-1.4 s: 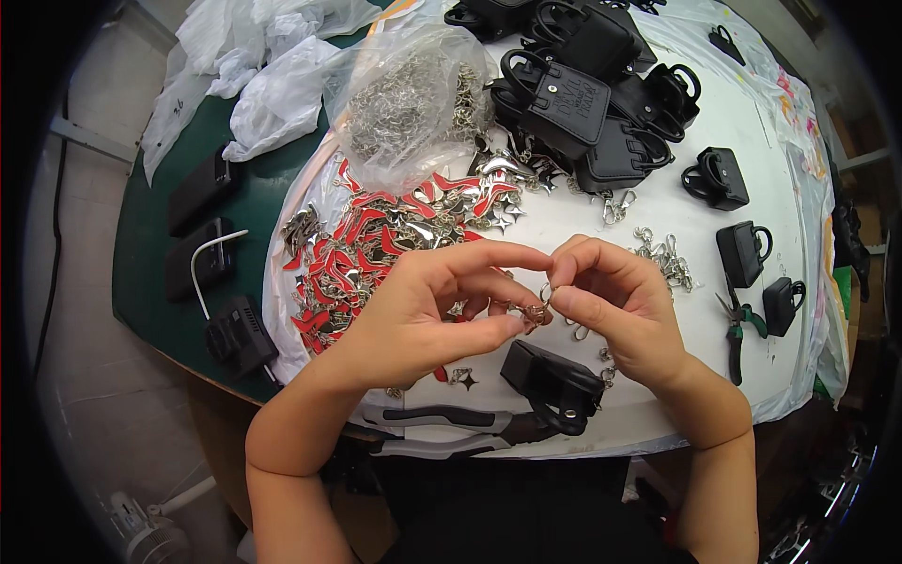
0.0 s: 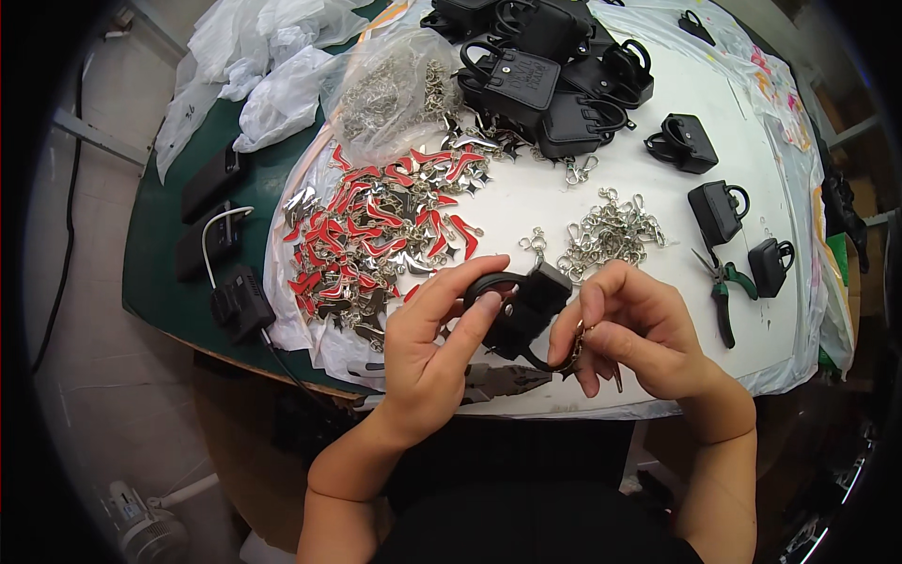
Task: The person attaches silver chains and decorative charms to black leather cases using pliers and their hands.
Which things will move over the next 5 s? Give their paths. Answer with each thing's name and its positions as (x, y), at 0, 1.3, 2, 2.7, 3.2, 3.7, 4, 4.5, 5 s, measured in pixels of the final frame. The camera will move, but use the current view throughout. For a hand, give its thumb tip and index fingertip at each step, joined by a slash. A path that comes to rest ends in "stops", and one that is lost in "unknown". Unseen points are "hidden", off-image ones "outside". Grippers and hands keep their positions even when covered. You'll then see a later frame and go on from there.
black mini leather handbag: (524, 313) (527, 348) (534, 338) (518, 312) (553, 323) (523, 337) (524, 339) (522, 328) (519, 331)
gray and black pliers: (472, 382) (472, 382) (472, 382) (472, 382) (452, 384) (435, 388) (440, 388) (420, 362) (423, 361)
green-handled needle-nose pliers: (723, 282) (723, 282) (723, 282) (723, 282) (723, 282) (723, 282) (723, 282) (720, 277) (703, 326)
shoe charm with ring and chain: (581, 350) (543, 310) (549, 316) (552, 332) (583, 353) (551, 379) (551, 386) (559, 348) (564, 348)
left hand: (491, 299)/(499, 258) (509, 328)/(511, 299) (537, 339)/(533, 315) (524, 352)/(534, 330) (445, 415)/(427, 394) (429, 423)/(397, 382) (422, 424)/(397, 380) (399, 381)/(367, 359) (398, 376)/(383, 322)
right hand: (592, 324)/(587, 313) (542, 316)/(537, 295) (548, 328)/(548, 306) (562, 345)/(568, 329) (589, 360)/(596, 343) (562, 387)/(564, 362) (563, 392)/(564, 370) (701, 293)/(724, 257) (687, 362)/(708, 303)

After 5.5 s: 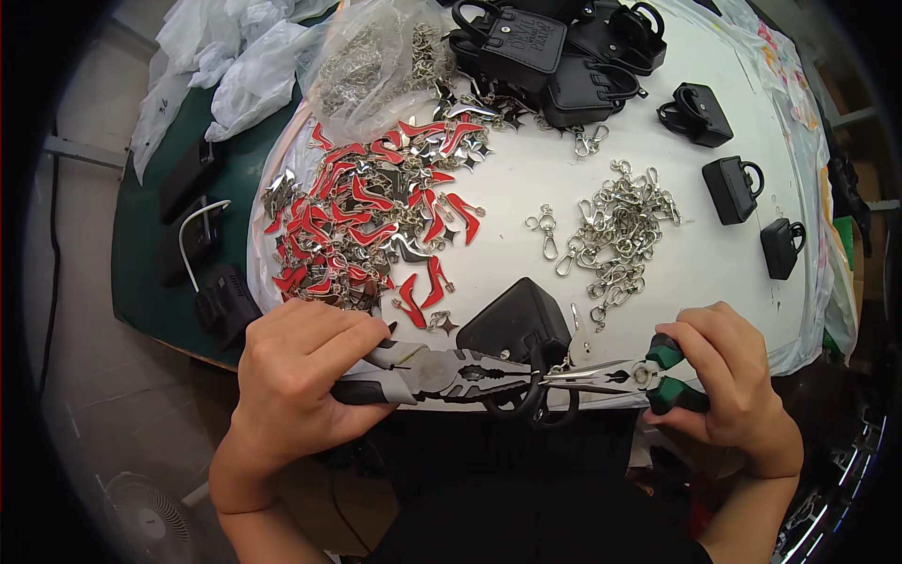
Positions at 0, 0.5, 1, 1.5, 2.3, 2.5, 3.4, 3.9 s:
black mini leather handbag: (516, 333) (515, 320) (571, 332) (566, 387) (561, 420) (561, 428) hidden hidden
green-handled needle-nose pliers: (654, 375) (656, 382) (708, 370) (695, 352) (720, 274) stops
shoe charm with ring and chain: (571, 352) (573, 353) (630, 349) (614, 340) (641, 353) (634, 353) hidden hidden
left hand: (391, 390)/(379, 333) (382, 371)/(377, 316) (425, 391)/(388, 347) (558, 434)/(599, 322) (592, 476)/(600, 371) (590, 485)/(588, 377) (301, 505)/(294, 449) (541, 232)/(510, 213)
right hand: (642, 416)/(668, 330) (643, 435)/(659, 354) (687, 419)/(718, 330) (696, 402)/(689, 331) (610, 375)/(600, 344) (599, 380)/(579, 355) (533, 228)/(531, 212) (630, 236)/(626, 230)

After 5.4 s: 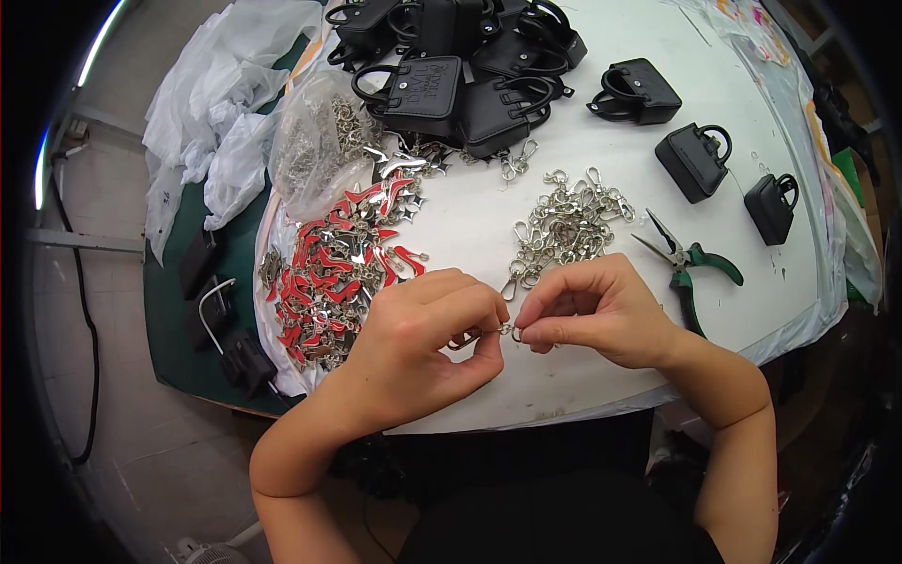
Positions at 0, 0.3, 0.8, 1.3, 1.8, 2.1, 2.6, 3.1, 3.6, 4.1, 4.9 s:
black mini leather handbag with embossed lettering: (423, 94) (423, 94) (415, 94) (518, 317) (503, 313) (503, 314) (496, 299) (500, 341) (508, 363) (499, 386) (505, 371)
gray and black pliers: (414, 396) (414, 396) (414, 396) (414, 396) (414, 396) (414, 396) (414, 396) (426, 392) (367, 385) (411, 399) (397, 385)
silver clasp with chain: (496, 331) (501, 335) (571, 256) (566, 292) (539, 341) (559, 332) hidden hidden hidden hidden (516, 350)
left hand: (484, 332)/(481, 331) (488, 341)/(489, 336) (363, 123)/(365, 94) (498, 327)/(525, 255) (521, 354)/(484, 230) (521, 356)/(496, 251) (519, 339)/(509, 253) (460, 409)/(441, 377) (374, 409)/(352, 406) (386, 430)/(360, 413) (375, 413)/(346, 387)
right hand: (530, 339)/(523, 324) (531, 331)/(524, 318) (578, 269)/(580, 259) (576, 295)/(566, 281) (547, 350)/(549, 337) (536, 348)/(537, 329) (538, 329)/(540, 316) (540, 335)/(545, 321) (535, 364)/(545, 354) (516, 396)/(523, 387) (686, 300)/(712, 243)

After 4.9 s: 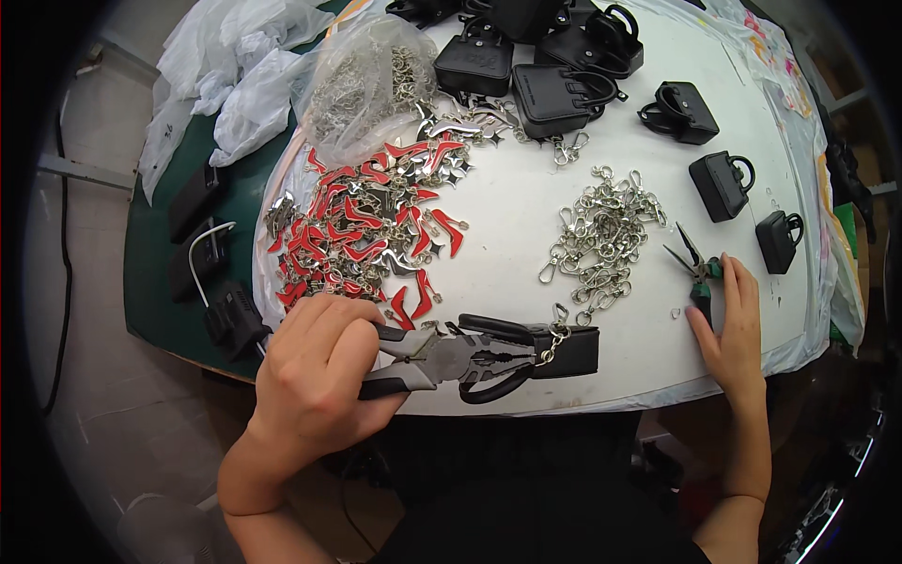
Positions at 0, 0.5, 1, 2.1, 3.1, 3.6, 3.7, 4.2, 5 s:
black mini leather handbag with embossed lettering: (543, 352) (532, 366) (525, 381) (519, 377) (519, 327) stops
gray and black pliers: (416, 360) (410, 363) (405, 373) (445, 387) stops
green-handled needle-nose pliers: (703, 276) (643, 369) (636, 385) (662, 369) (723, 234) stops
silver clasp with chain: (555, 333) (554, 343) (551, 356) (583, 356) (584, 318) stops
red high-heel charm with chain: (450, 230) (450, 230) (450, 230) (450, 230) (450, 230) (448, 222) (461, 224) (447, 210) (423, 211)
left hand: (388, 388)/(367, 355) (384, 380)/(385, 329) (385, 372)/(372, 323) (534, 417)/(517, 343) (429, 238)/(420, 221) (432, 242)/(428, 198) (445, 259)/(442, 196) (457, 237)/(453, 192) (432, 234)/(419, 222)
right hand: (692, 311)/(724, 262) (646, 396)/(667, 312) (637, 427)/(648, 341) (664, 400)/(668, 318) (487, 229)/(477, 210) (465, 243)/(466, 225) (473, 241)/(474, 225) (459, 207)/(448, 193) (576, 117)/(570, 108)

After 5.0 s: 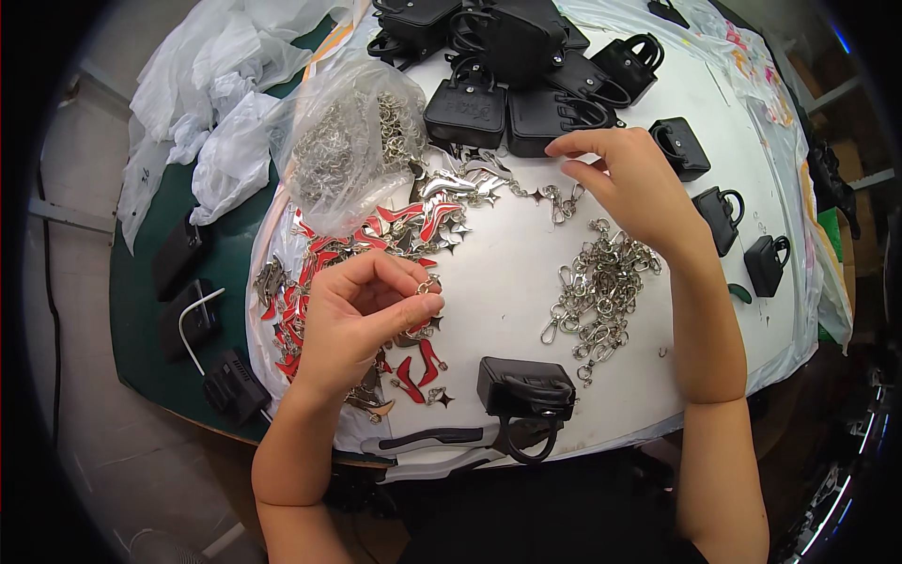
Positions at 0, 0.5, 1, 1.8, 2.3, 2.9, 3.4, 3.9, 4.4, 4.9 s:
red high-heel charm with chain: (426, 292) (426, 302) (410, 314) (411, 330) (412, 331) (408, 328) (402, 331) (412, 329) stops
left hand: (434, 307)/(420, 296) (431, 312)/(413, 304) (443, 315)/(427, 310) (466, 324)/(452, 321) stops
right hand: (571, 166)/(563, 155) (565, 201)/(562, 191) (402, 149)/(395, 148) (393, 132)/(399, 97) (396, 156)/(397, 108) (395, 152)/(401, 110) (399, 157)/(405, 115) (392, 147)/(389, 123) (425, 171)/(405, 130) (394, 118)/(390, 108)

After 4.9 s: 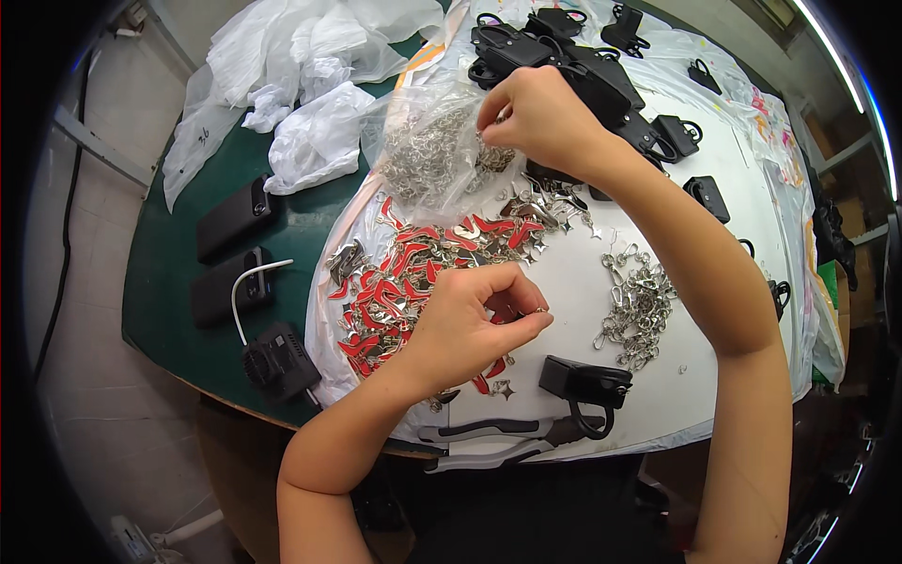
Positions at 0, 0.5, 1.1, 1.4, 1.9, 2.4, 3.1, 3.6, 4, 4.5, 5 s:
red high-heel charm with chain: (530, 313) (500, 280) (520, 292) (515, 286) (527, 289) (526, 291) (531, 293) (540, 301) stops
bunch of silver jump rings: (486, 149) (572, 265) (575, 289) stops
left hand: (541, 323)/(529, 317) (517, 285)/(505, 282) (523, 302)/(510, 284) (514, 291)/(519, 260) (516, 298)/(526, 272) (519, 307)/(530, 273) (520, 300)/(530, 280) (527, 313)/(534, 290) (528, 314)/(533, 290) (541, 322)/(550, 278) (536, 332)/(539, 273)
right hand: (495, 139)/(490, 129) (589, 254)/(569, 248) (557, 285)/(557, 276) (552, 281)/(556, 273) (580, 277)/(581, 274) (576, 276)/(570, 259) (567, 306)/(568, 302) (555, 303)/(553, 297) (562, 304)/(558, 300) (564, 291)/(560, 287) (577, 282)/(568, 281)

